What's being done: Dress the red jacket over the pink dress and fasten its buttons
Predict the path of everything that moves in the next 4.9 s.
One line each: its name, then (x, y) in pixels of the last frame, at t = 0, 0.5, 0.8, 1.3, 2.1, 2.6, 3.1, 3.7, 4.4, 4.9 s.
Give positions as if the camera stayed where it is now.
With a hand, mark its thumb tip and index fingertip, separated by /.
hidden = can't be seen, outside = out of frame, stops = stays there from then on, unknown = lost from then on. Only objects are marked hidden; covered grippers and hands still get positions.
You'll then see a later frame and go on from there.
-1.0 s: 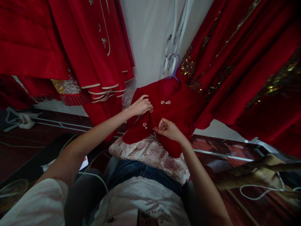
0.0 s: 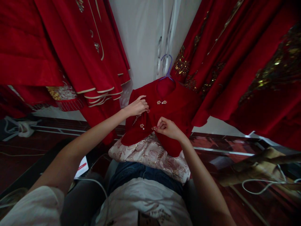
red jacket with flower buttons: (160, 115) (161, 116) (161, 116) (162, 117) (161, 117) (161, 98) (163, 93) (163, 101) (137, 115) (137, 115)
pink brocade dress: (150, 154) (150, 154) (150, 154) (150, 154) (150, 154) (150, 154) (150, 154) (159, 136) (159, 136) (157, 139)
left hand: (147, 110)/(147, 111) (157, 103)/(160, 101) (165, 104)/(163, 102) (164, 104)/(164, 103) (163, 103)/(162, 100) (150, 100)/(148, 101) unknown
right hand: (156, 130)/(160, 127) (163, 137)/(164, 132) (169, 136)/(170, 132) (173, 126)/(172, 125) (168, 96)/(168, 93) (177, 94)/(187, 89) (196, 89)/(197, 88) (205, 89)/(206, 98) (207, 91)/(205, 94) (203, 111)/(203, 114)

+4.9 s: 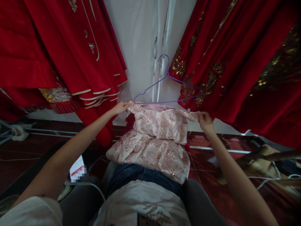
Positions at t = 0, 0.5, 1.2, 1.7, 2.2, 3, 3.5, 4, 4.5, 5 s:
red jacket with flower buttons: (131, 122) (131, 122) (131, 122) (131, 122) (131, 122) (131, 122) (126, 120) (122, 117) (118, 115) (136, 108)
purple hanger: (167, 84) (167, 84) (167, 84) (169, 85) (167, 85) (164, 84) (165, 83) (164, 83) (163, 83) (162, 82)
left hand: (132, 103)/(130, 109) (161, 111)/(159, 110) (161, 119)/(160, 119) (169, 118)/(167, 119) (130, 99)/(129, 100) (136, 89)/(134, 90) unknown
right hand: (200, 111)/(201, 114) (187, 107)/(187, 108) (222, 105)/(218, 105) (193, 82)/(194, 83) (191, 86)/(192, 87) (189, 86)/(190, 89) (186, 87)/(190, 92) (186, 86)/(186, 90) (186, 88)/(188, 90) (187, 88)/(189, 89)

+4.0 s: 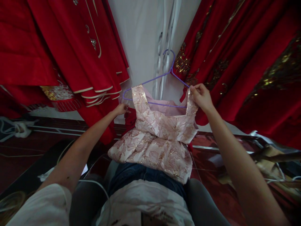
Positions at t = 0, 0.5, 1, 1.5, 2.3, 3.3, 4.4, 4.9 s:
red jacket with flower buttons: (125, 114) (120, 114) (139, 107) (136, 103) (143, 101) (165, 94) (164, 115) (165, 116)
pink brocade dress: (158, 137) (156, 138) (157, 143) (156, 141) (151, 155) stops
purple hanger: (170, 82) (169, 81) (170, 80) (167, 81) (168, 76) stops
right hand: (191, 85)/(191, 89) (191, 86)/(193, 88) (193, 86)/(195, 87) (186, 87)/(187, 94) (170, 92)/(172, 86) (202, 108)/(200, 103) (165, 112)/(167, 103) (165, 107)/(166, 102)

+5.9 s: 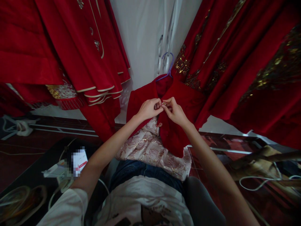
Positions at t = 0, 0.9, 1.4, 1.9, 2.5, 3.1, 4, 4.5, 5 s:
red jacket with flower buttons: (165, 116) (162, 113) (161, 107) (161, 113) stops
left hand: (162, 108)/(161, 108) (155, 123)/(154, 117) (139, 122)/(140, 118) (160, 141)/(163, 137) (143, 117)/(141, 113) (147, 115)/(146, 111) (146, 115)/(145, 113) (146, 114)/(145, 112) (145, 112)/(143, 109)
right hand: (163, 107)/(164, 104) (165, 123)/(164, 107) (175, 112)/(176, 110) (155, 119)/(158, 115) (151, 119)/(155, 114) (148, 114)/(151, 114) (148, 112)/(150, 113) (148, 111)/(150, 112) (149, 114)/(149, 113)

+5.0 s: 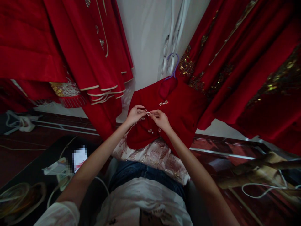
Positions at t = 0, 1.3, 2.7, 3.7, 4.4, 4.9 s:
left hand: (147, 113)/(145, 109) (149, 133)/(152, 132) (151, 134)/(150, 131) (149, 132)/(151, 129) (149, 129)/(150, 128) (149, 114)/(149, 113)
right hand: (151, 115)/(151, 114) (159, 138)/(158, 132) (152, 131)/(150, 131) (167, 122)/(164, 121) (165, 127)/(162, 127) (170, 125)/(167, 124)

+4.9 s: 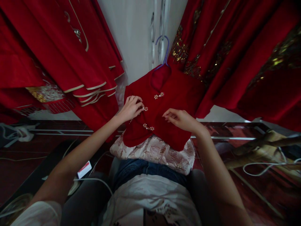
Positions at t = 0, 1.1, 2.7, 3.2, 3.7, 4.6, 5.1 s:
red jacket with flower buttons: (159, 109) (160, 109) (159, 111) (160, 88) (162, 84) (160, 95) (160, 95)
pink brocade dress: (153, 152) (153, 152) (153, 152) (153, 152) (153, 152) (158, 130) (157, 134)
left hand: (144, 110)/(144, 108) (163, 96)/(162, 96) (157, 99)/(154, 102) unknown
right hand: (167, 118)/(164, 118) (172, 116)/(169, 116) (155, 95)/(157, 86) (177, 78)/(185, 71) (196, 78)/(195, 76) (196, 82)/(195, 82) (207, 96)/(206, 99)

